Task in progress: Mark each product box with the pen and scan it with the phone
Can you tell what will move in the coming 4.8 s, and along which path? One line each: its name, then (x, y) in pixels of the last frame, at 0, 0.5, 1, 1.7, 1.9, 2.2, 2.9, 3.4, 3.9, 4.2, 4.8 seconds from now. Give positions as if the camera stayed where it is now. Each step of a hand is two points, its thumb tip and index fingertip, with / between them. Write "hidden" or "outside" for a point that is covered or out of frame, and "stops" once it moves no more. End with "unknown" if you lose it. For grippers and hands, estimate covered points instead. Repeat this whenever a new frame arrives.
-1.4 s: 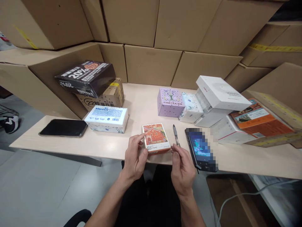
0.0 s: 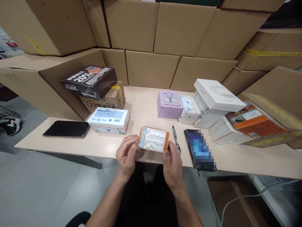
gray and black pen: (176, 140) (176, 140) (176, 140) (176, 140) (176, 140) (176, 139) (204, 144) (176, 131) (170, 131) (170, 131) (181, 143)
left hand: (135, 144)/(138, 139) (136, 143)/(138, 135) (146, 153)/(144, 131) (148, 149)/(141, 130) (149, 151)/(140, 131) (152, 149)/(143, 129) (154, 152)/(158, 141) stops
right hand: (163, 151)/(163, 139) (160, 150)/(164, 140) (169, 147)/(168, 137) (167, 147)/(169, 136) (166, 148)/(163, 139) (174, 141)/(177, 134) (196, 135)/(195, 135) (164, 128)/(162, 130) (161, 129)/(159, 134) (161, 128)/(159, 134) (178, 138)/(174, 128)

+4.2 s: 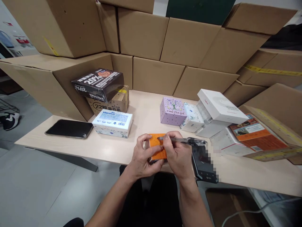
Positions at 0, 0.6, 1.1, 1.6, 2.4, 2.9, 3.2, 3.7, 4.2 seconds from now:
gray and black pen: (182, 140) (187, 152) (174, 139) (174, 143) (174, 143) hidden hidden hidden hidden
rugged black scanner phone: (203, 160) (203, 160) (203, 160) (203, 159) (199, 158) (174, 157) stops
left hand: (160, 158)/(162, 147) (159, 158)/(162, 148) (159, 157)/(162, 147) (160, 158)/(159, 146) (160, 159)/(158, 146) (156, 156)/(153, 139) (157, 155)/(153, 138) (158, 155)/(155, 138) (157, 155)/(155, 138)
right hand: (167, 135)/(165, 141) (182, 146)/(178, 136) (175, 150)/(169, 138) (188, 159)/(199, 147) (188, 164)/(209, 152) (159, 164)/(183, 152) (159, 163)/(182, 150) stops

